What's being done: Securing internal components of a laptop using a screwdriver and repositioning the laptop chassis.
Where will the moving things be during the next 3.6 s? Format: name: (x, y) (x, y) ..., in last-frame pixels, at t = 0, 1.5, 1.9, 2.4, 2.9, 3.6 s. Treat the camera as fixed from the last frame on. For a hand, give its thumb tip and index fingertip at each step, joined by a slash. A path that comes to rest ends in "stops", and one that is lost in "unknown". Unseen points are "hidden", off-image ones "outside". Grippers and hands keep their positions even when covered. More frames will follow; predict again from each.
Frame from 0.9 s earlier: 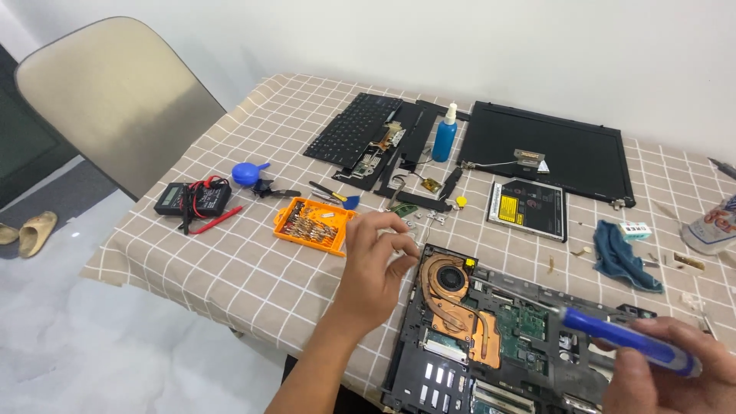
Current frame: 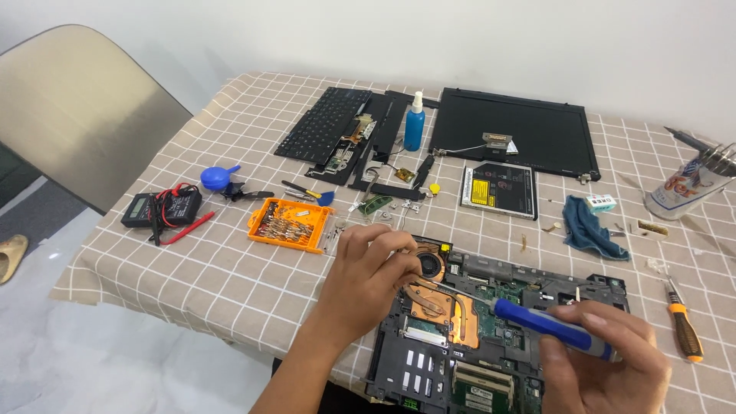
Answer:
blue-handled screwdriver: (531, 319) (515, 314) (522, 313) (650, 343) outside outside
open laptop chassis with copper heatsink: (500, 342) (500, 342) (500, 342) (500, 342) (501, 343) (510, 231)
left hand: (415, 269)/(414, 269) (418, 287)/(425, 279) (425, 291)/(429, 257) outside outside (621, 273)/(690, 250)
right hand: (545, 332)/(597, 315) (535, 334)/(557, 302) (545, 336)/(572, 301) (673, 365)/(718, 346) outside outside

